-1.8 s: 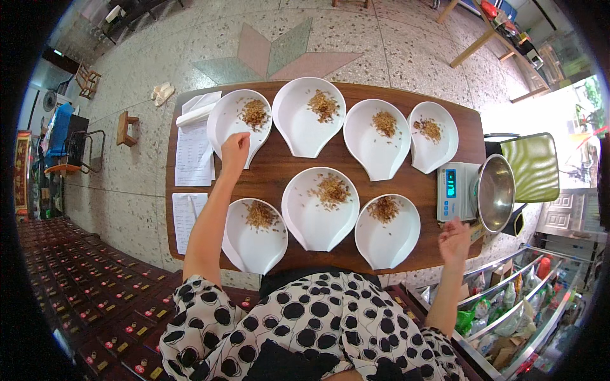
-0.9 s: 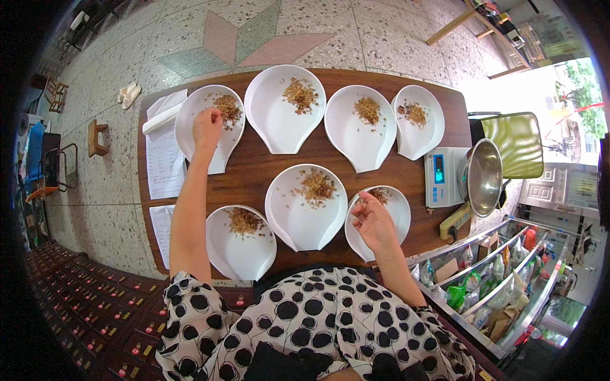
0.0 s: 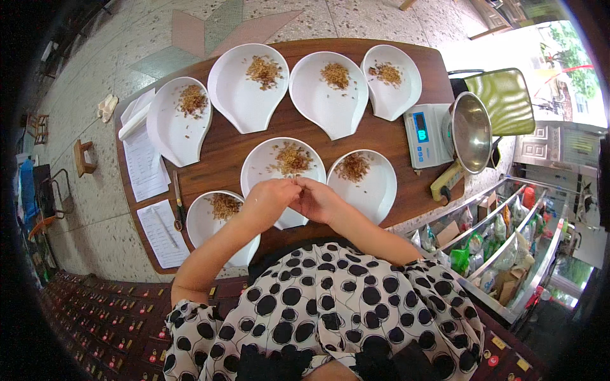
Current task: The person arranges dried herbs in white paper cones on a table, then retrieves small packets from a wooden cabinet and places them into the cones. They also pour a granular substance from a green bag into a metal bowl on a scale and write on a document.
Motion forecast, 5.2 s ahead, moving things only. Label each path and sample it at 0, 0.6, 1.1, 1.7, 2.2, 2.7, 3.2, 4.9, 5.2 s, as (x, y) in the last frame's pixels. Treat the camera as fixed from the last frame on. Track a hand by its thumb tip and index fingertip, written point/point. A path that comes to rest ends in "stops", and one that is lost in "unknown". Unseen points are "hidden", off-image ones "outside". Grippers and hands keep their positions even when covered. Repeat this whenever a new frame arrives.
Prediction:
left hand: (292, 196)/(296, 192) (292, 202)/(296, 197) (286, 202)/(289, 195) (300, 166)/(302, 162) (292, 168)/(293, 166) (300, 184)/(303, 181) (331, 192)/(340, 185) (286, 223)/(288, 214) (269, 231)/(267, 219)
right hand: (296, 180)/(287, 182) (394, 102)/(391, 97) (408, 83)/(402, 80) (370, 176)/(366, 172) (350, 169)/(353, 162) (362, 164)/(360, 162) (340, 166)/(333, 165) (290, 200)/(278, 202) (348, 107)/(337, 107)

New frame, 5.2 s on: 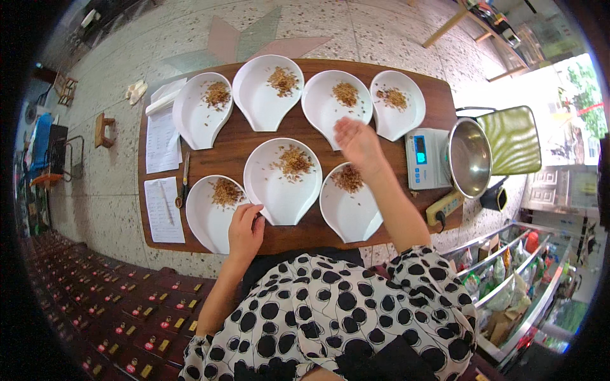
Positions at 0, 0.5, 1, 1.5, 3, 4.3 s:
white pen: (166, 203) (166, 203) (174, 204) (160, 181) hidden (164, 211)
left hand: (260, 220)/(260, 208) (202, 254)/(193, 245) (181, 246)/(173, 234) (180, 249)/(174, 237) (169, 253)/(163, 242) (119, 285)/(121, 276)
right hand: (353, 122)/(343, 121) (293, 138)/(297, 118) (170, 189)/(167, 187) (158, 189)/(160, 186) (174, 205)/(167, 203) (138, 247)/(135, 244)

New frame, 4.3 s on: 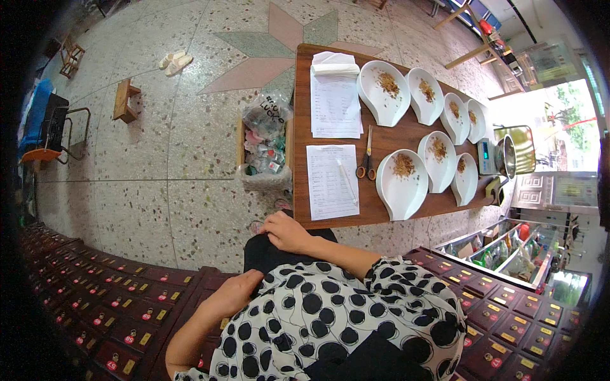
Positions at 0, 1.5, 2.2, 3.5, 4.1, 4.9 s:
left hand: (257, 296)/(260, 280) (233, 274)/(229, 271) (198, 266)/(197, 265) (67, 198)/(70, 196) (45, 197)/(49, 196) (32, 207)/(33, 205)
right hand: (271, 234)/(265, 231) (237, 230)/(232, 228) (180, 238)/(176, 237) (74, 180)/(75, 181) (51, 188)/(52, 190) (37, 202)/(38, 203)

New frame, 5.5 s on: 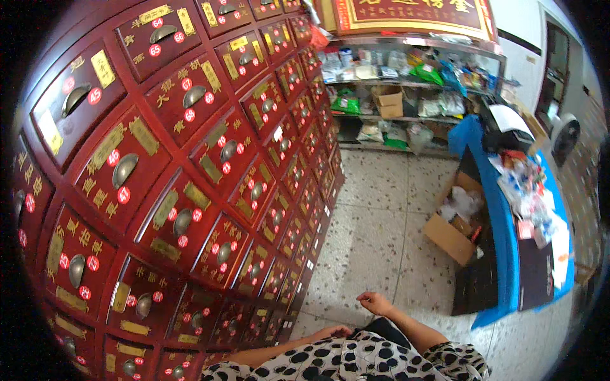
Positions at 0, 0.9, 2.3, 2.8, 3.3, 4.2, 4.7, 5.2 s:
red wooden drawer labelled 88, 89, 90: (243, 59) (243, 59) (331, 67) (336, 73) (325, 73) (314, 73) stops
long strip of white medicine packets: hidden hidden (336, 49) (323, 68) (301, 25) (286, 21) (260, 10) (244, 10)
left hand: (342, 334)/(350, 332) (336, 247)/(336, 246) (316, 38)/(314, 33) (354, 65)/(349, 68) (300, 29)/(292, 19) (274, 14)/(264, 7) (244, 13)/(227, 3) (225, 8)/(205, 2)
right hand: (360, 301)/(358, 298) (271, 65)/(263, 65) (397, 69)/(392, 66) (396, 70)/(390, 67) (391, 69)/(387, 67) (384, 48)/(381, 50) (327, 64)/(312, 72) (330, 76)/(305, 79)

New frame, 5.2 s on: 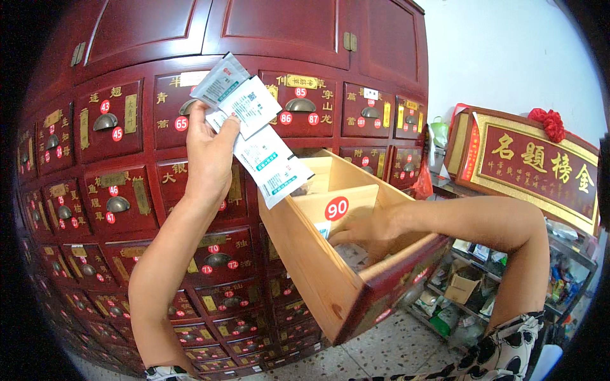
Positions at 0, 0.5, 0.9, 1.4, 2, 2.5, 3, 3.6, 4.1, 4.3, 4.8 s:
long strip of white medicine packets: (252, 129) (215, 103) (228, 111) (232, 115) (245, 119) (240, 143) (176, 206) (81, 320) (97, 361) (101, 366) (107, 366)
short strip of white medicine packets: (338, 246) (338, 246) (362, 261) (356, 258) (350, 237) (376, 203) (328, 113) (103, 344) (107, 362) (111, 367) (119, 367)
left hand: (234, 115)/(220, 95) (203, 93)/(191, 77) (216, 99)/(205, 83) (218, 100)/(206, 83) (230, 102)/(223, 88) (222, 120)/(214, 100) (155, 190)/(144, 169) (84, 327)/(74, 306) (104, 366)/(94, 357) (110, 372)/(99, 365) (115, 372)/(104, 365)
right hand: (359, 265)/(327, 250) (378, 301)/(354, 282) (340, 273)/(336, 264) (327, 282)/(316, 278) (349, 261)/(344, 258) (389, 216)/(376, 211) (341, 123)/(327, 106) (103, 322)/(101, 312) (108, 352)/(104, 344) (111, 358)/(106, 349) (118, 358)/(113, 349)

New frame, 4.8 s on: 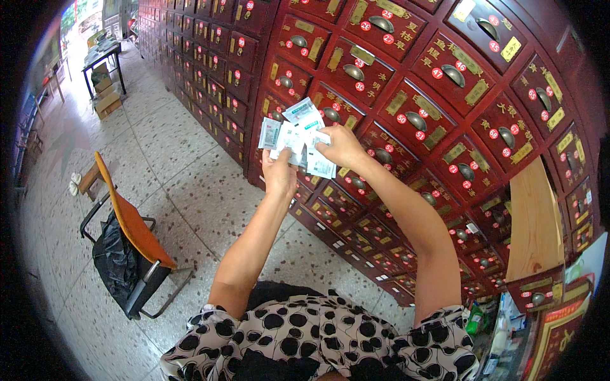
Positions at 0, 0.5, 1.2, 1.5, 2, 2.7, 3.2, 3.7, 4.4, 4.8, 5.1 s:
long strip of white medicine packets: (283, 139) (297, 140) (306, 151) (307, 159) (373, 154) (520, 188) (539, 206) (544, 200) (538, 196) (533, 191) (526, 197)
short strip of white medicine packets: (318, 152) (328, 161) (325, 191) (341, 192) (564, 224) hidden hidden hidden hidden hidden hidden
left hand: (290, 149)/(280, 136) (300, 149)/(296, 136) (312, 154)/(313, 149) (314, 157)/(315, 150) (381, 152)/(383, 140) (533, 184)/(533, 178) (557, 168)/(556, 199) (557, 172)/(556, 185) (531, 185)/(546, 184) (524, 196)/(537, 190) (537, 181)/(535, 186)
right hand: (318, 145)/(317, 135) (329, 152)/(327, 143) (325, 182)/(322, 178) (346, 180)/(342, 175) (580, 231)/(589, 219) (574, 222)/(583, 201) (572, 196)/(572, 192) (576, 202)/(574, 200) (570, 190)/(567, 187) (566, 184)/(563, 181) (552, 188)/(550, 182)

